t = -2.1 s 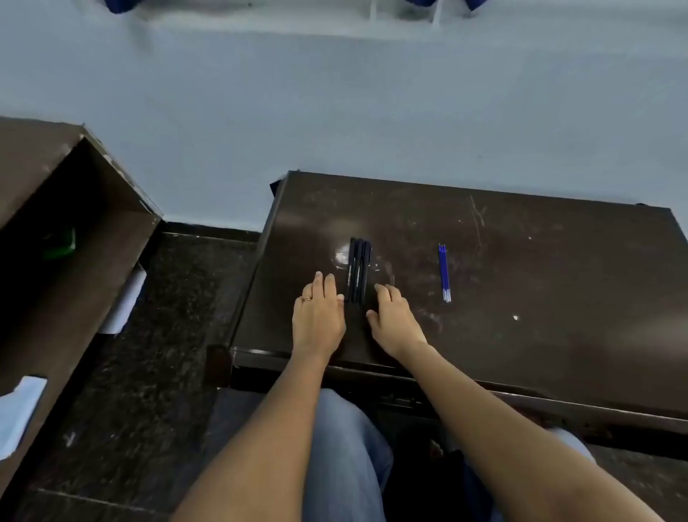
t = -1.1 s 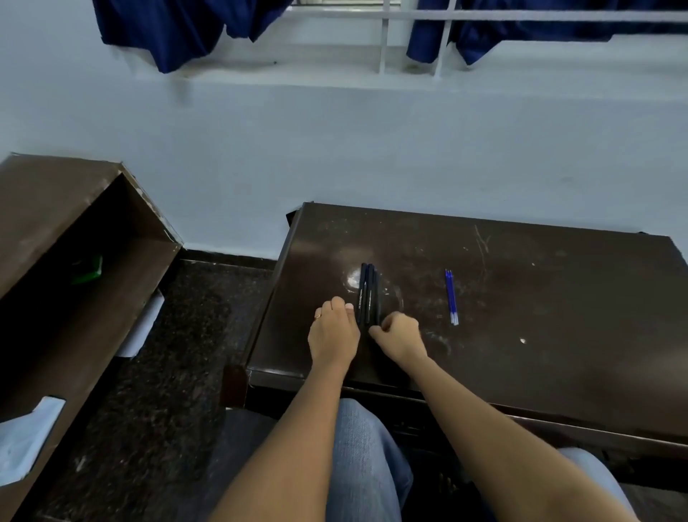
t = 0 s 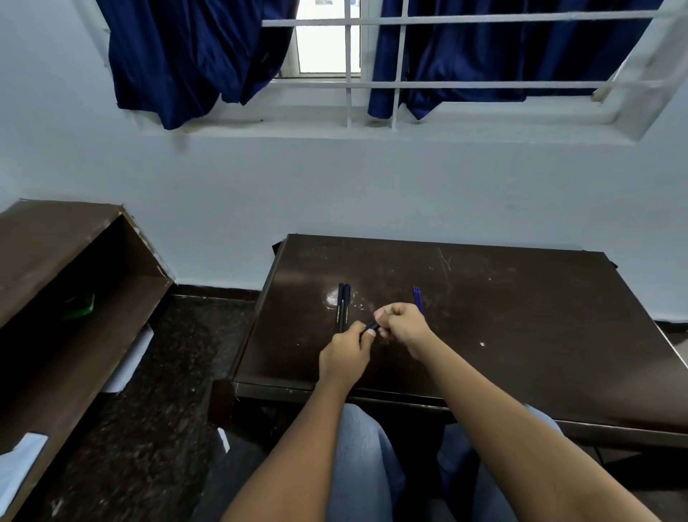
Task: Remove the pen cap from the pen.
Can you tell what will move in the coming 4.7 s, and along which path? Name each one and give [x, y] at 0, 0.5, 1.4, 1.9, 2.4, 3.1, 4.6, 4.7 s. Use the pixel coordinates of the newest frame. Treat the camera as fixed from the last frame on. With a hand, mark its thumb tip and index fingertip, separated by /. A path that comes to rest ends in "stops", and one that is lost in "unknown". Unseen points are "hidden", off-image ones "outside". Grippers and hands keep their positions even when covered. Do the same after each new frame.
black pen barrel: [365, 332] [341, 310] [360, 295] [368, 285] [369, 275] [370, 276] [364, 281] [354, 279]
black pen cap: [376, 324] [385, 311] hidden hidden [370, 322] stops
blue-tipped pen grip section: hidden [345, 301] [369, 282] [376, 271] [377, 262] [381, 264] [401, 262] [400, 264]
left hand: [371, 329]/[367, 335] [340, 308]/[351, 319] [364, 293]/[369, 304] [370, 283]/[377, 299] [366, 272]/[368, 282] [369, 274]/[371, 275] [359, 285]/[369, 286] [350, 282]/[357, 281]
right hand: [380, 318]/[375, 320] [390, 318]/[391, 310] [361, 282]/[362, 292] [371, 278]/[366, 276] [369, 268]/[366, 269] [372, 267]/[372, 269] [398, 267]/[398, 257] [398, 270]/[397, 259]

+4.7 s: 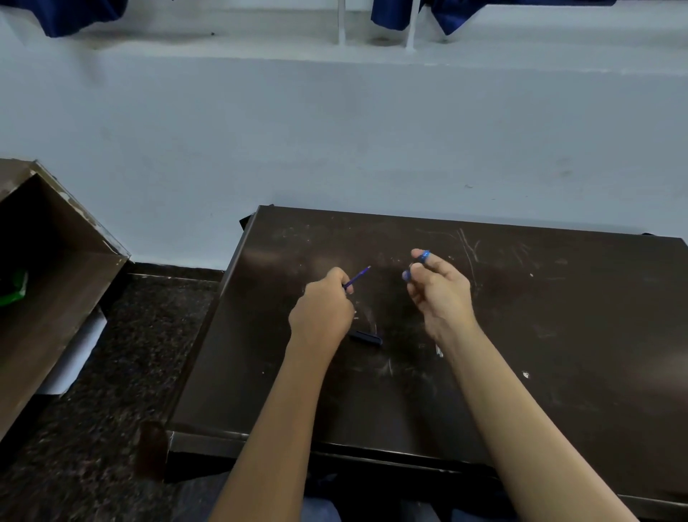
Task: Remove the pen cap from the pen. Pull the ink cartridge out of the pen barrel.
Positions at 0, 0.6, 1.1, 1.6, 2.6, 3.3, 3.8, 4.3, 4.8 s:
black pen barrel: [345, 285] [340, 283] [348, 286] hidden hidden hidden hidden [359, 285] [359, 284]
blue-tipped pen grip section: [417, 264] [360, 326] [364, 327] stops
blue ink cartridge: [358, 276] [346, 273] [347, 277] [345, 229] [344, 262] [362, 265] stops
blue ink cartridge: [427, 315] [427, 315] [427, 315] [427, 315] [427, 315] [427, 315] [428, 320] [402, 255] [385, 260]
left hand: [338, 290]/[349, 286] [329, 288]/[344, 283] [350, 285]/[346, 281] [347, 300]/[336, 286] [338, 286]/[331, 279] [350, 287]/[345, 284] [349, 285]/[344, 285] [350, 279]/[364, 287] [350, 276]/[363, 284]
right hand: [412, 269]/[411, 253] [375, 325]/[363, 320] [349, 292]/[346, 290] [361, 235]/[354, 236] [356, 259]/[351, 259] [426, 304]/[449, 311] [427, 306]/[445, 315] [427, 239]/[420, 254] [415, 250]/[405, 253]

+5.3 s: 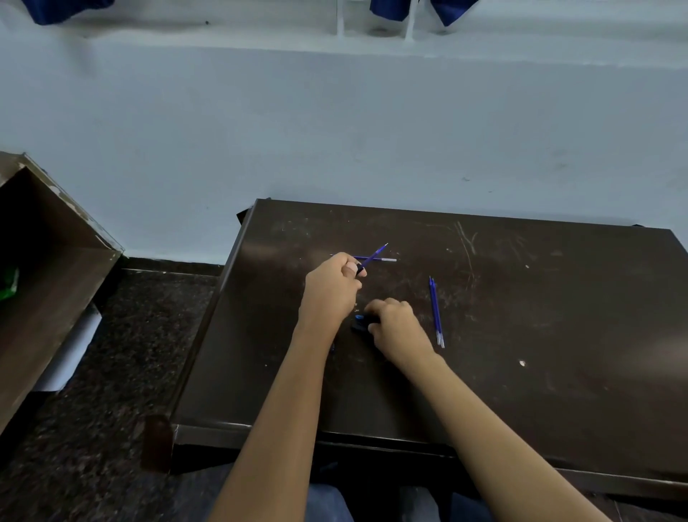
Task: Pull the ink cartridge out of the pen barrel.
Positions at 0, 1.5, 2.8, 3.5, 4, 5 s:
black pen barrel: [358, 268] [364, 271] [365, 273] [361, 271] [374, 263] [359, 271]
blue-tipped pen grip section: [365, 317] [416, 245] [397, 248] stops
blue ink cartridge: [370, 257] [384, 263] hidden hidden hidden hidden
left hand: [348, 266]/[362, 270] [354, 265]/[373, 265] [382, 260]/[378, 266] [379, 256]/[370, 263] [369, 251]/[371, 271] [375, 260]/[364, 264]
right hand: [371, 323]/[368, 307] [409, 245]/[410, 238] [391, 249]/[392, 241] [387, 249]/[387, 242] [384, 252]/[384, 246] [384, 250]/[384, 248]

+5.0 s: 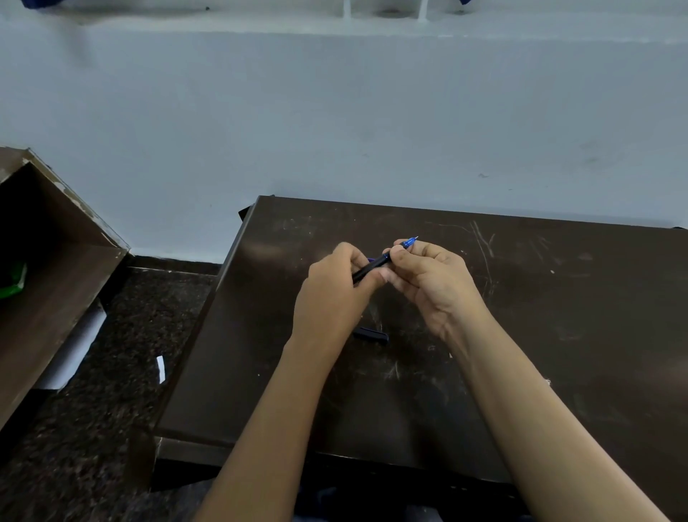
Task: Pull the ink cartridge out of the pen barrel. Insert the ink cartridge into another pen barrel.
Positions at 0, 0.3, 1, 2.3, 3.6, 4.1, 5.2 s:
black pen barrel: [361, 273] [375, 267] [374, 268] [362, 283] [387, 285] [387, 317] [386, 348]
black pen cap: [372, 336] [372, 336] [372, 336] [415, 268] [404, 265] [390, 291] [386, 291]
blue-tipped pen grip section: [399, 250] [398, 251] [401, 250] [384, 273] hidden hidden hidden
left hand: [380, 261]/[367, 266] [363, 258]/[373, 273] [369, 267]/[380, 274] [354, 279]/[356, 286] [374, 294]/[384, 303] [368, 300]/[355, 297] [327, 295]/[322, 288]
right hand: [390, 250]/[390, 247] [388, 253]/[390, 247] [381, 249]/[384, 243] [432, 273]/[418, 261] [378, 278]/[387, 283] [381, 308]/[387, 306] [332, 319]/[333, 316]

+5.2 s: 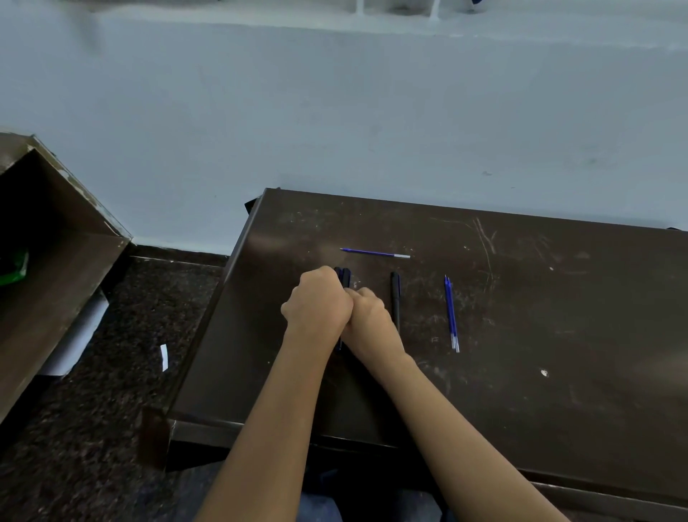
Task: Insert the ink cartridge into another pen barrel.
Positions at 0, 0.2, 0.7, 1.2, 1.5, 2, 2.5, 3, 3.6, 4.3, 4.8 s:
black pen barrel: [343, 340] [348, 294] [351, 284] [377, 299] [365, 289] [360, 288] [340, 292] [344, 284] [368, 286] [375, 280] [371, 281]
black pen cap: [346, 277] [345, 279] [346, 246] [386, 296] [381, 291] [373, 281] [385, 283] [359, 337] stops
blue-tipped pen grip section: hidden hidden hidden hidden hidden hidden [348, 290] [353, 277] [386, 275] [393, 264] [387, 267]
left hand: [338, 287]/[332, 280] [337, 287]/[330, 279] [348, 255]/[346, 274] [374, 299]/[376, 315] [364, 284]/[360, 295] [370, 285]/[364, 298] [342, 294]/[333, 303] [345, 277]/[341, 296] [375, 283]/[372, 311] [381, 266]/[384, 293] [372, 266]/[371, 288]
right hand: [341, 311]/[340, 307] [340, 312]/[344, 312] [359, 289]/[357, 279] [390, 274]/[391, 289] [372, 275]/[363, 291] [381, 279]/[371, 277] [397, 281]/[394, 283] [370, 340]/[365, 328] [372, 272]/[370, 278] [379, 259]/[374, 253] [387, 267]/[379, 252]

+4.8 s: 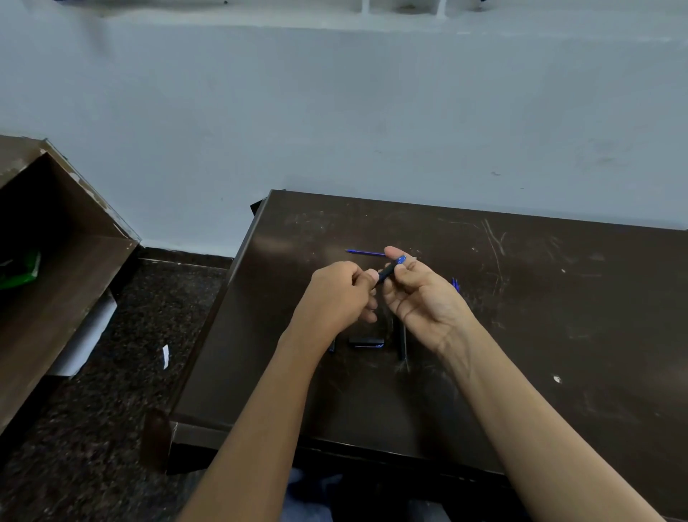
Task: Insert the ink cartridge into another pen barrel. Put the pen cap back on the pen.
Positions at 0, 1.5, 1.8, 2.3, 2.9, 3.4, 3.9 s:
black pen barrel: [375, 281] [358, 292] [346, 282] [351, 280] [358, 287] stops
blue-tipped pen grip section: [391, 267] [444, 257] [377, 305] [361, 334] [367, 333] stops
blue ink cartridge: hidden [385, 277] [369, 265] [375, 265] [458, 259] [377, 259] [377, 255]
left hand: [376, 266]/[374, 288] [352, 280]/[365, 286] [338, 268]/[351, 276] [341, 269]/[356, 274] [350, 292]/[363, 286] [344, 281]/[357, 285] [345, 279]/[357, 286]
right hand: [392, 268]/[383, 251] [437, 259]/[445, 242] [387, 309]/[368, 293] [370, 325]/[361, 319] [448, 260]/[432, 244] [392, 258]/[379, 259] [386, 252]/[383, 240]

